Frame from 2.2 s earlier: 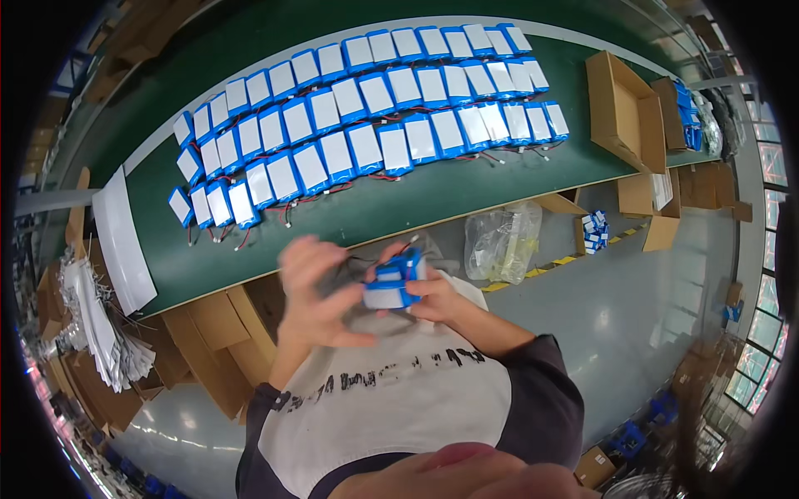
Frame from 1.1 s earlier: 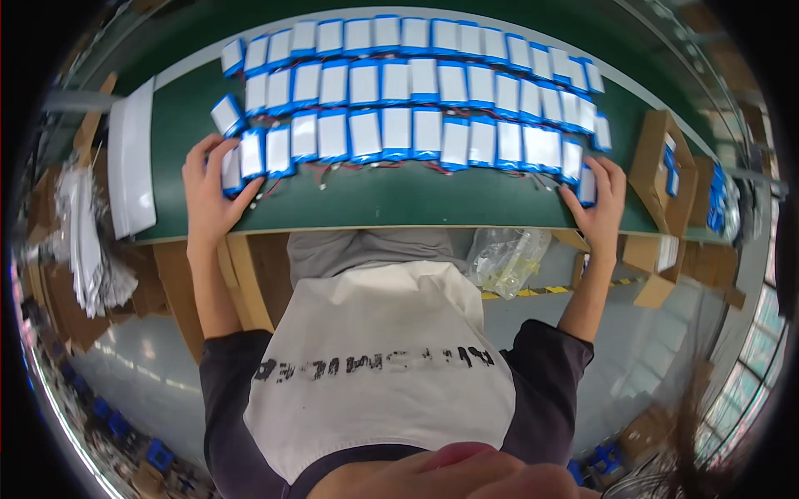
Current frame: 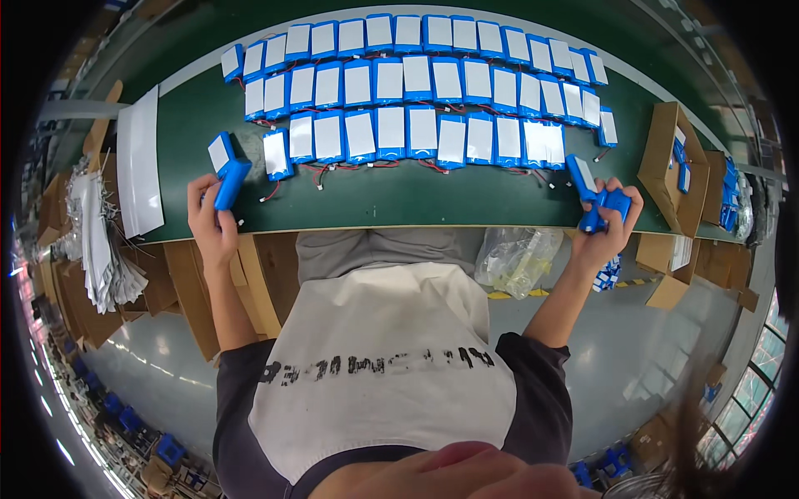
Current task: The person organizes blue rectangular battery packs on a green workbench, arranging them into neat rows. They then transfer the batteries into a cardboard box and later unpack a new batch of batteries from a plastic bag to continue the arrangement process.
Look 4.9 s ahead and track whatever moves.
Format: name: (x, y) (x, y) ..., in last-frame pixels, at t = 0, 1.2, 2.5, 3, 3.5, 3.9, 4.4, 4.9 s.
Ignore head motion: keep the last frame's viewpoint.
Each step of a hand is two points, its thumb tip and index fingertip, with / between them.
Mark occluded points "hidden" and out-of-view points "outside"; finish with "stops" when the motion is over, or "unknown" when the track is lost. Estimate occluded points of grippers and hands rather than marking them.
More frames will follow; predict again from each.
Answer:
bunch of blue battery packs: (228, 170) (699, 136) hidden hidden hidden hidden hidden hidden
bunch of blue battery packs: (597, 200) (691, 179) hidden hidden hidden hidden hidden hidden
bunch of blue battery packs: hidden hidden (308, 156) (286, 178) (319, 152) (323, 165) (323, 169) (328, 171)
bunch of blue battery packs: hidden hidden (532, 167) (598, 148) (583, 131) (541, 164) (520, 169) (506, 154)
left hand: (223, 204)/(223, 183) (711, 120)/(709, 136) (337, 176)/(318, 126) (310, 185)/(301, 143) (325, 171)/(329, 128) (335, 182)/(337, 132) (338, 189)/(334, 138) (347, 188)/(338, 138)
right hand: (600, 212)/(623, 189) (635, 243)/(639, 239) (505, 170)/(532, 141) (607, 134)/(617, 120) (577, 125)/(583, 108) (527, 174)/(546, 152) (510, 186)/(514, 153) (496, 162)/(515, 134)

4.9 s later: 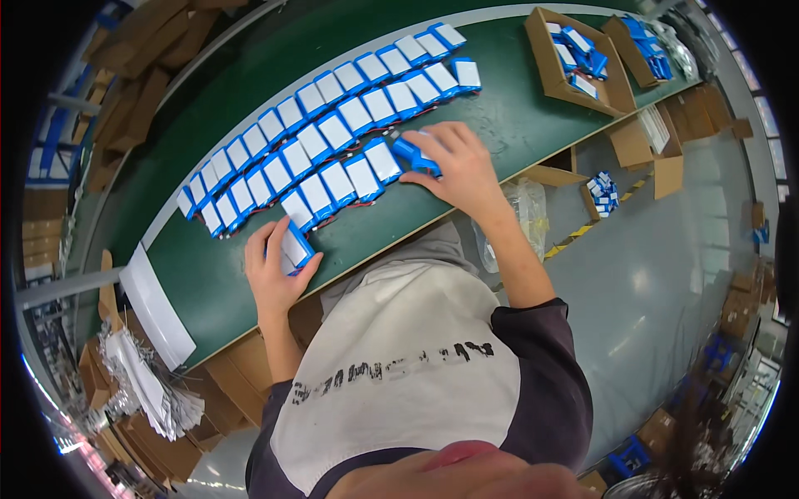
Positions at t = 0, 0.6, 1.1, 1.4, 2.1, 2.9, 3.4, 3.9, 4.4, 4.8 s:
bunch of blue battery packs: (293, 248) (293, 253) (296, 252) (303, 248) (405, 190) hidden hidden hidden hidden hidden
bunch of blue battery packs: (416, 156) (419, 150) (447, 131) (610, 33) hidden hidden hidden hidden hidden hidden
bunch of blue battery packs: (192, 196) (192, 196) (192, 196) (192, 196) (192, 196) (215, 179) (214, 178) (205, 181) (212, 185) (218, 174)
bunch of blue battery packs: (442, 39) (442, 39) (442, 39) (442, 39) (442, 39) (431, 43) (425, 36) (448, 26) (465, 44) (427, 31)
left hand: (316, 253)/(287, 220) (313, 259)/(294, 225) (314, 255)/(297, 222) (321, 253)/(300, 220) (348, 263)/(314, 215) (228, 185)/(218, 164) (211, 189)/(210, 167) (214, 187)/(199, 166) (221, 194)/(207, 170) (228, 179)/(213, 154)
right hand: (415, 167)/(410, 136) (423, 165)/(411, 135) (443, 129)/(448, 111) (604, 27)/(612, 20) (432, 165)/(407, 154) (431, 60)/(424, 34) (419, 47)/(414, 26) (437, 39)/(439, 18) (464, 58)/(462, 28) (424, 40)/(406, 19)

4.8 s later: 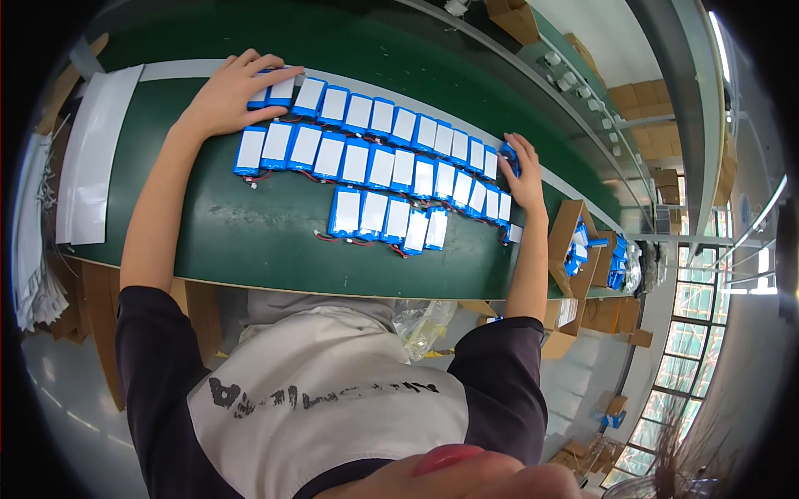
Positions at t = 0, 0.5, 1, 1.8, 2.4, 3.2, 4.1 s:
bunch of blue battery packs: (271, 91) (272, 90) (274, 92) (264, 86) (265, 87) (331, 109) (575, 244)
bunch of blue battery packs: (509, 157) (517, 171) (512, 175) (518, 172) (507, 179) hidden hidden
left hand: (278, 107)/(293, 72) (279, 112)/(292, 74) (269, 109)/(286, 72) (263, 90)/(276, 58) (263, 95)/(274, 62) (310, 124)/(331, 69) (410, 102)/(460, 87)
right hand: (501, 160)/(507, 137) (506, 172)/(516, 160) (502, 183)/(513, 160) (521, 184)/(520, 161) (509, 194)/(505, 169) (535, 221)/(539, 210) (573, 229)/(581, 224)

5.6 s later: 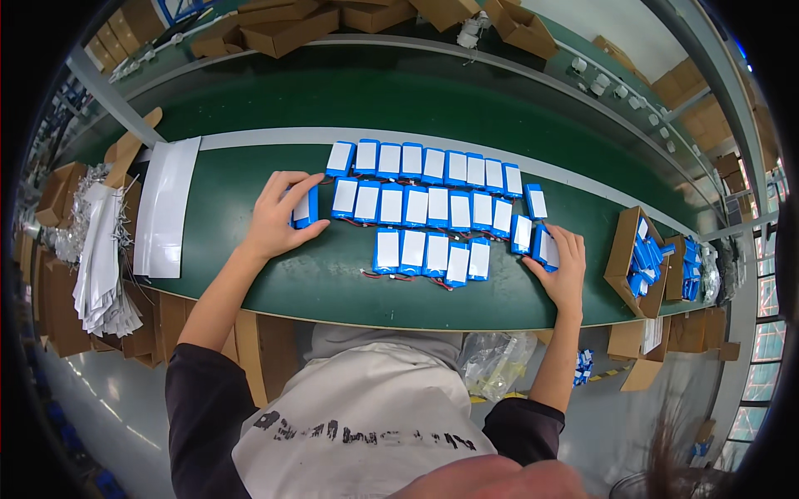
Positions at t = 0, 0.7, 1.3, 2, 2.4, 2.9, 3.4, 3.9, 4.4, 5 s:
bunch of blue battery packs: (305, 207) (343, 206) (350, 208) (381, 215) (513, 275) (599, 262) hidden hidden hidden hidden
bunch of blue battery packs: (544, 247) (521, 235) (513, 273) (536, 285) (493, 300) (597, 295) (643, 263) hidden hidden hidden
bunch of blue battery packs: (399, 251) (399, 251) (399, 251) (399, 251) (399, 251) (399, 251) (399, 251) (399, 251) (396, 252) (343, 219)
bunch of blue battery packs: hidden hidden hidden hidden hidden hidden hidden hidden (456, 259) (501, 263)
left hand: (323, 222)/(320, 179) (359, 222)/(369, 181) (356, 227)/(370, 189) (389, 242)/(393, 188) (504, 301)/(536, 280) (403, 266)/(417, 231) (344, 200)/(351, 175) (342, 201)/(347, 181) (396, 284)/(416, 230) (364, 227)/(366, 186)
right hand: (529, 258)/(549, 225) (511, 237)/(512, 212) (493, 300)/(505, 258) (569, 279)/(554, 250) (556, 277)/(519, 242) (637, 310)/(629, 266) (647, 251)/(664, 244) (647, 284)/(661, 282) (481, 285)/(501, 255) (475, 281)/(503, 234)

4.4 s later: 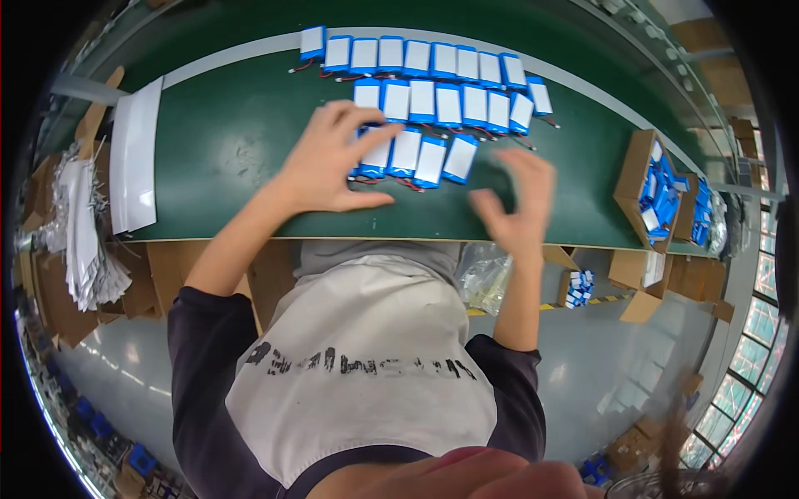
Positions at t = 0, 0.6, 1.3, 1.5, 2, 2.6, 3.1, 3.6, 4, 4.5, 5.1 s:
bunch of blue battery packs: (371, 152) (306, 122) (325, 62) (325, 59) (331, 62) (322, 71) (331, 56) (566, 189) (678, 156) (658, 147) hidden
bunch of blue battery packs: (446, 160) (499, 166) (530, 78) (553, 98) (563, 178) (640, 181) hidden hidden hidden hidden hidden
bunch of blue battery packs: hidden (379, 101) (379, 101) (379, 101) (379, 101) (379, 101) (379, 101) (379, 101) (379, 101) (379, 101) (404, 111)
left hand: (379, 191)/(397, 129) (338, 130)/(335, 85) (348, 83)/(348, 45) (344, 78)/(346, 42) (343, 77)/(348, 42) (331, 78)/(329, 46) (347, 74)/(338, 23) (505, 217)/(571, 192) (344, 78)/(352, 48) (357, 93)/(363, 53) (416, 133)/(419, 82)
right hand: (476, 190)/(498, 157) (469, 185)/(500, 132) (515, 85)/(521, 63) (538, 97)/(549, 80) (541, 175)/(568, 161) (621, 170)/(644, 164) (634, 169)/(611, 144) (594, 188)/(583, 167) (671, 142)/(680, 141) (631, 177)/(650, 158) (505, 134)/(525, 95)

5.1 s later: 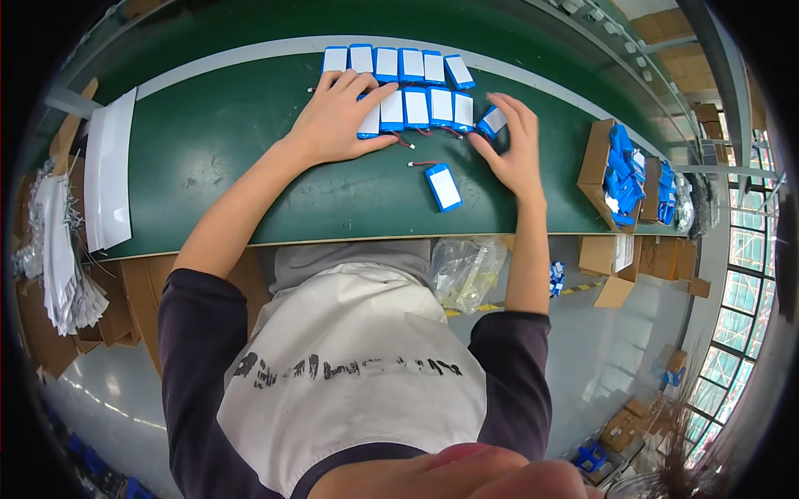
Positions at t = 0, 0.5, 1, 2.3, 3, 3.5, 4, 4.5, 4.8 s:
bunch of blue battery packs: (377, 116) (380, 125) (389, 118) (617, 202) hidden hidden hidden hidden hidden
bunch of blue battery packs: (492, 121) (475, 135) (522, 160) (629, 209) hidden hidden hidden hidden hidden
blue battery pack with white label: (443, 187) (443, 187) (443, 187) (443, 187) (443, 187) (444, 189) (416, 154) (377, 146) (389, 134)
blue battery pack with white label: (416, 107) (416, 107) (416, 107) (416, 107) (416, 107) (416, 107) (410, 127) (395, 120) (391, 116)
blue battery pack with white label: hidden hidden hidden hidden hidden (557, 130) (514, 118) (483, 73) (461, 82)
left hand: (387, 137)/(390, 89) (388, 153)/(397, 101) (396, 142)/(402, 90) (601, 211)/(628, 199) (413, 190)/(440, 143) (432, 215)/(455, 187) (416, 171)/(432, 141) (382, 157)/(379, 124) (401, 152)/(409, 125)
right hand: (472, 136)/(491, 98) (455, 144)/(470, 109) (553, 160)/(542, 131) (641, 225)/(641, 213) (641, 230)/(632, 212) (561, 188)/(592, 192) (503, 112)/(513, 98) (458, 66)/(460, 49) (437, 92)/(446, 58)

